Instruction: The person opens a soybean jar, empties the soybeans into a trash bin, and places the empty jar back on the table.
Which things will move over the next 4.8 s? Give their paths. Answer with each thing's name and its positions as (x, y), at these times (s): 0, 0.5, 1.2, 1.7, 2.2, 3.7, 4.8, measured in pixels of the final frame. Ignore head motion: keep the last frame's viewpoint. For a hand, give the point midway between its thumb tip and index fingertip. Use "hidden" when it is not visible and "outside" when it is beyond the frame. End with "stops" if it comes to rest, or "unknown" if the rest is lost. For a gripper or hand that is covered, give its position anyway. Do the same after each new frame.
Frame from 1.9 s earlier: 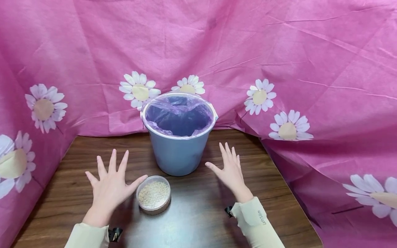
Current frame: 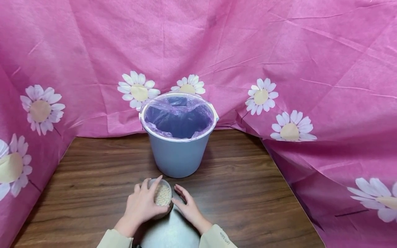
clear plastic soybean jar: (156, 199) (166, 194) (169, 191) (173, 189) (173, 189) (179, 184) (180, 184)
round clear plastic lid: (156, 194) (165, 188) (168, 185) (172, 184) (173, 183) (179, 179) (180, 179)
left hand: (167, 193) (177, 187) (178, 183) (182, 182) (183, 182) (179, 184) (173, 184)
right hand: (177, 193) (181, 184) (182, 182) (177, 191) (176, 191) (189, 188) (190, 188)

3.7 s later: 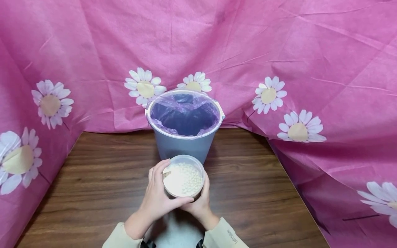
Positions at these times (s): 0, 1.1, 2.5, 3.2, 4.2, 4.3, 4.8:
round clear plastic lid: (184, 176) (185, 177) (184, 179) (185, 174) (156, 164) (158, 170) (160, 178)
left hand: (184, 182) (177, 182) (181, 182) (184, 180) (151, 167) (150, 169) (148, 173)

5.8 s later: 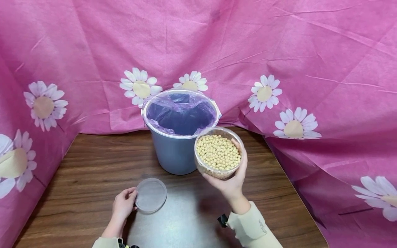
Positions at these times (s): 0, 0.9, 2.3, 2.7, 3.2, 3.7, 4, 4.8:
clear plastic soybean jar: (218, 154) (244, 118) (234, 104) (231, 104) (228, 103) (229, 103) (229, 102) (227, 101)
left hand: (137, 193) (142, 196) (147, 111) stops
right hand: (225, 158) (254, 120) (243, 105) (240, 105) (238, 104) stops

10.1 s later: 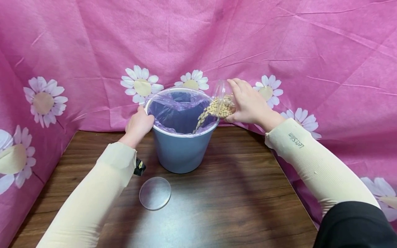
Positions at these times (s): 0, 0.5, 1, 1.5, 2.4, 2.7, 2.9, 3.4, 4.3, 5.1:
clear plastic soybean jar: (223, 100) (222, 100) (220, 100) (217, 100) (215, 101) (214, 99) (213, 97) (209, 96) hidden (210, 96)
right hand: (233, 98) (230, 98) (228, 98) (222, 100) (217, 101) (219, 98) (219, 94) (214, 91) unknown

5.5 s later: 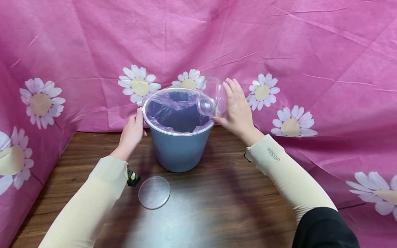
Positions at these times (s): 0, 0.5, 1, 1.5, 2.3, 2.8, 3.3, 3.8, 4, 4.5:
clear plastic soybean jar: (212, 98) (217, 104) (224, 113) (229, 127) (222, 149) (218, 155) (213, 161) (206, 167) (202, 169) (196, 173)
round clear plastic lid: (154, 192) (154, 192) (154, 192) (155, 192) (156, 190) (157, 180) (157, 165) (154, 157) (163, 158) (181, 165)
left hand: (143, 113) (149, 138) (169, 177) (169, 192) (166, 190) (164, 175) (160, 164) (154, 164) (160, 169) (178, 177)
right hand: (222, 100) (226, 106) (232, 115) (236, 131) (230, 155) (225, 160) (221, 167) (213, 173) (209, 174) (202, 177)

